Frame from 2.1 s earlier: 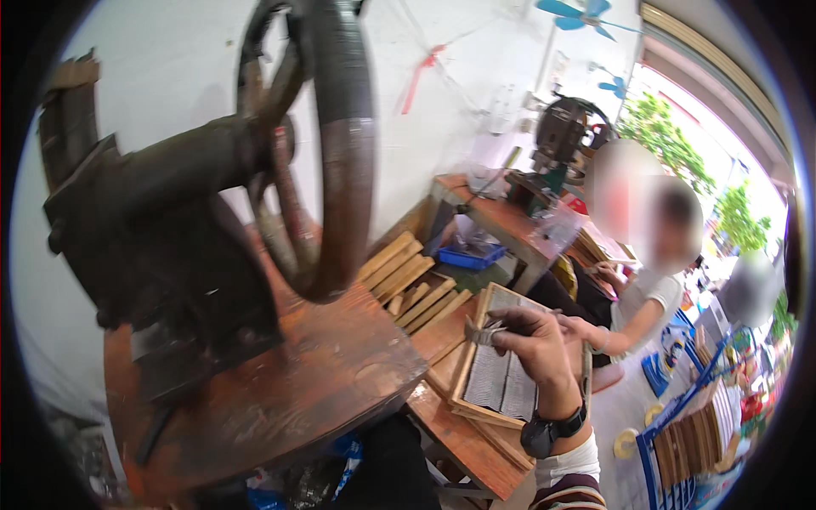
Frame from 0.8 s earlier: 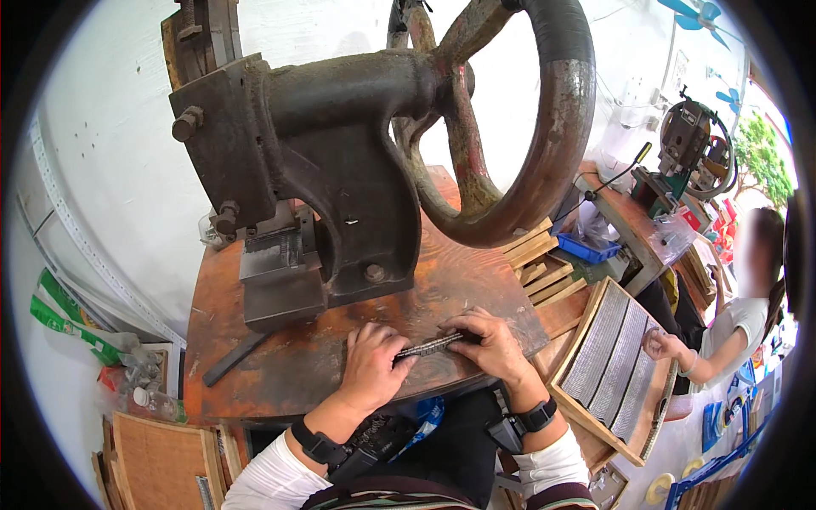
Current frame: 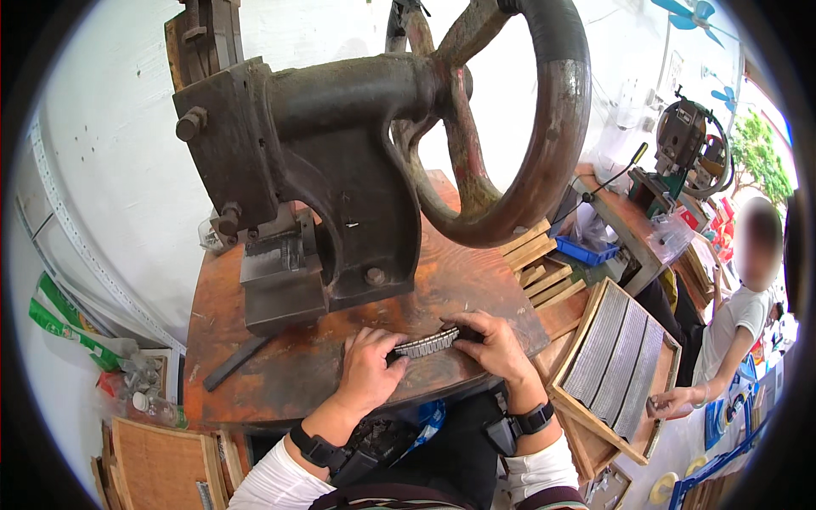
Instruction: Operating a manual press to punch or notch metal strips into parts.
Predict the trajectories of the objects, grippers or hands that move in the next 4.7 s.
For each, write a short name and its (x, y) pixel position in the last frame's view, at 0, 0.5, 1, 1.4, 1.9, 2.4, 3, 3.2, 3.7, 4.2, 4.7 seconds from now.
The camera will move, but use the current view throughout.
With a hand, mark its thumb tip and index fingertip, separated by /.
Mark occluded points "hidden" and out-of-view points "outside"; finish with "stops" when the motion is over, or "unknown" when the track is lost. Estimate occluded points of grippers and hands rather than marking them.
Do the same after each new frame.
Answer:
left hand: (406, 362)/(405, 342) (400, 358)/(398, 336) (416, 358)/(427, 339) (412, 356)/(414, 340) (397, 347)/(406, 330) (389, 343)/(401, 325) (397, 356)/(400, 328) (404, 358)/(403, 338) stops
right hand: (457, 345)/(446, 319) (455, 344)/(441, 316) (454, 347)/(441, 335) (456, 342)/(448, 325) (459, 339)/(450, 323) (458, 339)/(450, 323) (459, 339)/(450, 323) (456, 343)/(447, 324) (451, 349)/(445, 319) (452, 340)/(448, 322) (455, 340)/(449, 326)

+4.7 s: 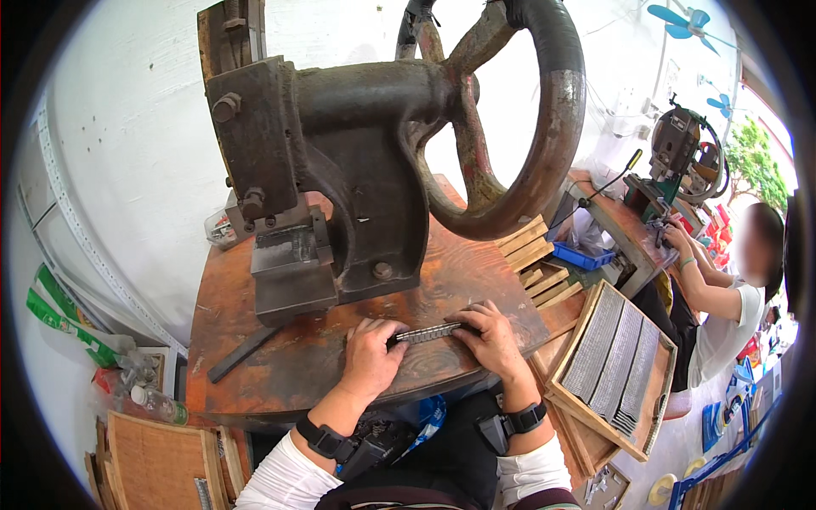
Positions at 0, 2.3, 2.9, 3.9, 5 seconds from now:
left hand: (405, 344)/(405, 331) (405, 342)/(404, 332) (406, 342)/(405, 333) (402, 341)/(403, 328) (394, 335)/(400, 309)
right hand: (457, 333)/(451, 319) (452, 329)/(447, 316) (454, 329)/(448, 318) (454, 327)/(449, 311) (439, 326)/(437, 310)

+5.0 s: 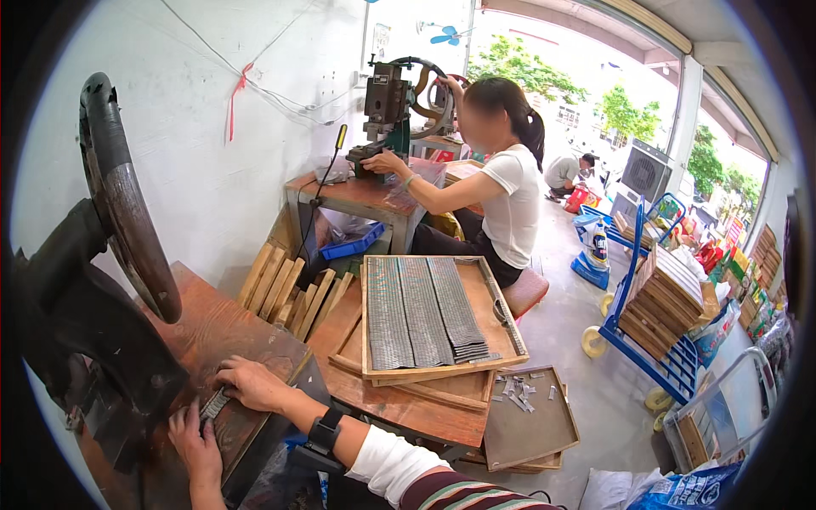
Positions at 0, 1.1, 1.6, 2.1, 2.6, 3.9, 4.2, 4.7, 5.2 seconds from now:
left hand: (208, 425)/(195, 402) (206, 428)/(197, 415) (211, 432)/(201, 424) (220, 427)/(211, 424) (220, 426)/(213, 422) (218, 423)/(210, 417) (213, 425)/(210, 422) (218, 420)/(212, 409) (212, 422)/(204, 409)

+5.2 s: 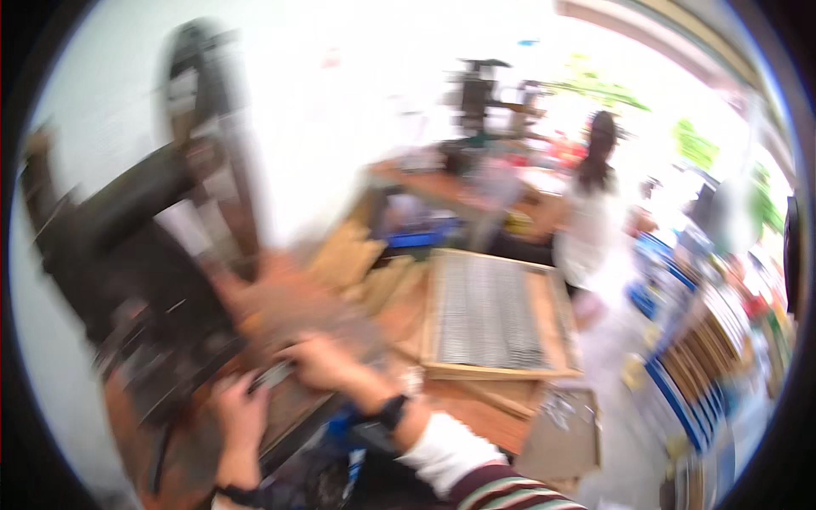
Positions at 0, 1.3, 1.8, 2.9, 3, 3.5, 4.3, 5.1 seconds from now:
bunch of metal link strips: (273, 375) (264, 366) (251, 357) (252, 370) (259, 367) (276, 365) stops
left hand: (263, 389)/(257, 374) (249, 379)/(237, 374) (242, 364)/(235, 359) (242, 391)/(233, 381) (251, 384)/(241, 372) (258, 381)/(258, 372) stops
right hand: (297, 368)/(279, 356) (285, 366)/(272, 353) (273, 348)/(263, 340) (271, 371)/(254, 365) (283, 362)/(265, 355) (299, 361)/(280, 346) (294, 370)/(284, 359) (297, 366)/(285, 355)

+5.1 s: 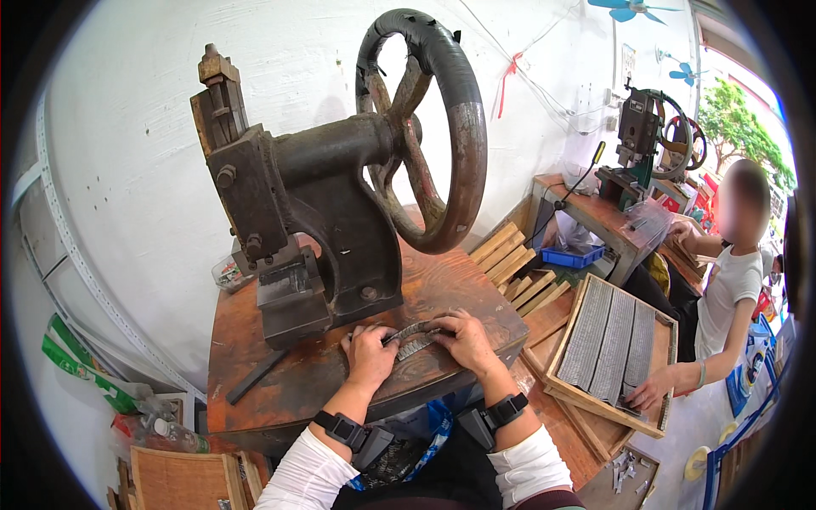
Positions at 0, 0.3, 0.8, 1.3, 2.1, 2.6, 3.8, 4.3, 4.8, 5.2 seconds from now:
bunch of metal link strips: (414, 334) (416, 334) (414, 333) (407, 337) (406, 339) (408, 338) (408, 333) (391, 330) (394, 330) (409, 333)
left hand: (396, 342)/(395, 335) (397, 341)/(394, 334) (396, 340)/(394, 334) (396, 341)/(393, 334) (396, 341)/(394, 334) (395, 341)/(393, 333) (412, 340)/(400, 333) (380, 341)/(381, 328) (377, 344)/(380, 324) (396, 347)/(395, 332)
right hand: (435, 340)/(428, 327) (450, 320)/(442, 309) (438, 324)/(433, 311) (419, 331)/(418, 320) (420, 328)/(416, 319) (421, 327)/(415, 318) (436, 340)/(430, 328) (404, 330)/(406, 315) (403, 333)/(402, 318) (428, 331)/(420, 313)

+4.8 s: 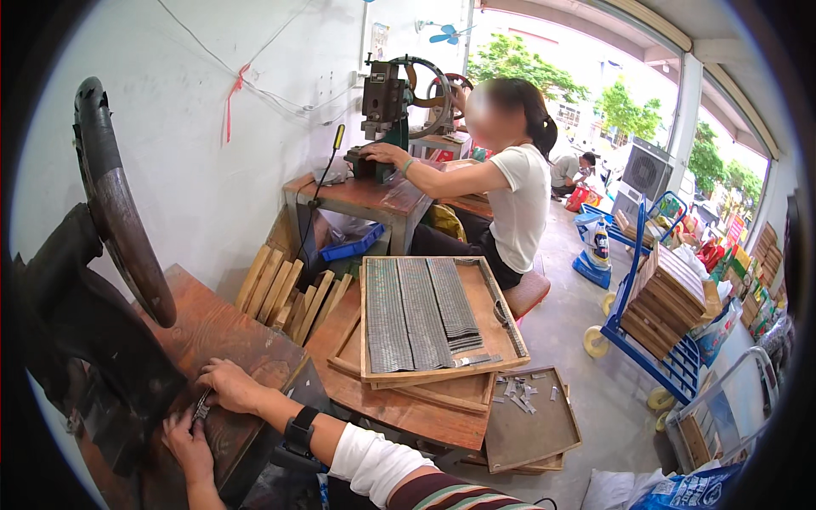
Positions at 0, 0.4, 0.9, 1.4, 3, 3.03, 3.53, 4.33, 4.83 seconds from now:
bunch of metal link strips: (203, 407) (213, 404) (210, 406) (210, 409) (199, 408) (199, 409) (201, 405) (176, 424) (198, 423)
left hand: (198, 427)/(189, 407) (211, 423)/(202, 409) (207, 422)/(199, 411) (209, 425)/(199, 418) (187, 415)/(181, 413) (184, 414)/(179, 412) (183, 418)/(181, 414) (181, 424)/(177, 420) (200, 423)/(196, 420)
right hand: (210, 406)/(201, 392) (228, 393)/(210, 381) (225, 396)/(206, 383) (226, 402)/(213, 390) (211, 402)/(198, 390) (212, 400)/(198, 389) (216, 389)/(199, 379) (230, 369)/(224, 356) (211, 416)/(190, 410)

